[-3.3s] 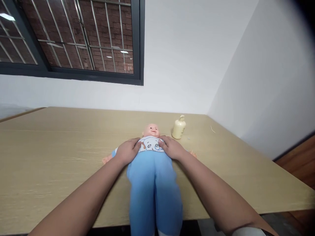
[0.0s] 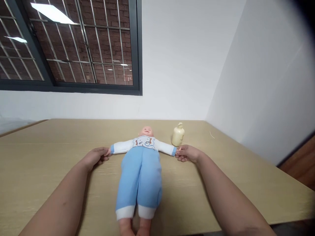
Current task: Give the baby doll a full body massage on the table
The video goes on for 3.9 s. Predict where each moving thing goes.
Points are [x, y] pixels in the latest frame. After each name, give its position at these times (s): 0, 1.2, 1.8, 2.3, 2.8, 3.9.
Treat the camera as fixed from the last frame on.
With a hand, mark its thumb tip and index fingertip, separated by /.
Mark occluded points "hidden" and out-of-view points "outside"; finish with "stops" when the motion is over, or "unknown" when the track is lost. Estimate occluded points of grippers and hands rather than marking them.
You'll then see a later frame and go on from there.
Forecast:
right hand: [175, 152]/[177, 154] [176, 149]/[179, 150] [177, 150]/[177, 149] [179, 143]/[178, 147] [178, 149]/[177, 147] [176, 150]/[178, 150]

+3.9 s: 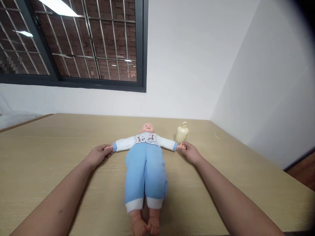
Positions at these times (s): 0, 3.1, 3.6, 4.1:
baby doll in blue pants and white shirt: [146, 153] [147, 155] [150, 161] [150, 160]
left hand: [115, 148]/[113, 152] [119, 143]/[117, 142] [143, 162]/[143, 144] [124, 145]/[123, 143]
right hand: [179, 149]/[181, 150] [180, 142]/[180, 142] [162, 159]/[160, 145] [176, 143]/[176, 138]

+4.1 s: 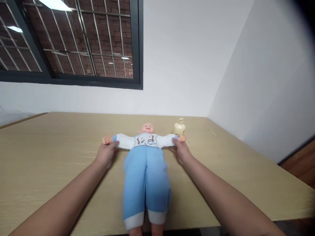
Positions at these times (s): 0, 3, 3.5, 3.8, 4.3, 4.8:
left hand: [120, 142]/[119, 141] [99, 135]/[113, 141] [128, 143]/[128, 136] [134, 151]/[136, 140] [103, 137]/[112, 142] unknown
right hand: [173, 139]/[173, 134] [187, 134]/[178, 141] [169, 143]/[163, 137] [162, 147]/[158, 140] [182, 139]/[179, 143] [172, 141]/[167, 136]

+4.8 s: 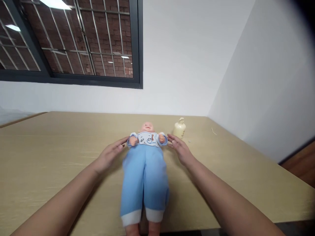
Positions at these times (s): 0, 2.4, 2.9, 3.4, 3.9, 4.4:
right hand: [172, 141]/[168, 136] [182, 137]/[178, 142] [186, 131]/[174, 134] [167, 142]/[160, 139] [181, 140]/[181, 139] [163, 184]/[145, 163]

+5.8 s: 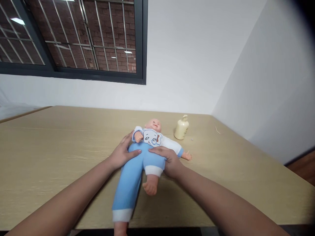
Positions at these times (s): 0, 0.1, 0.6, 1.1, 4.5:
right hand: [154, 159]/[149, 151] [154, 158]/[149, 151] [150, 179]/[143, 165] [154, 163]/[149, 157] unknown

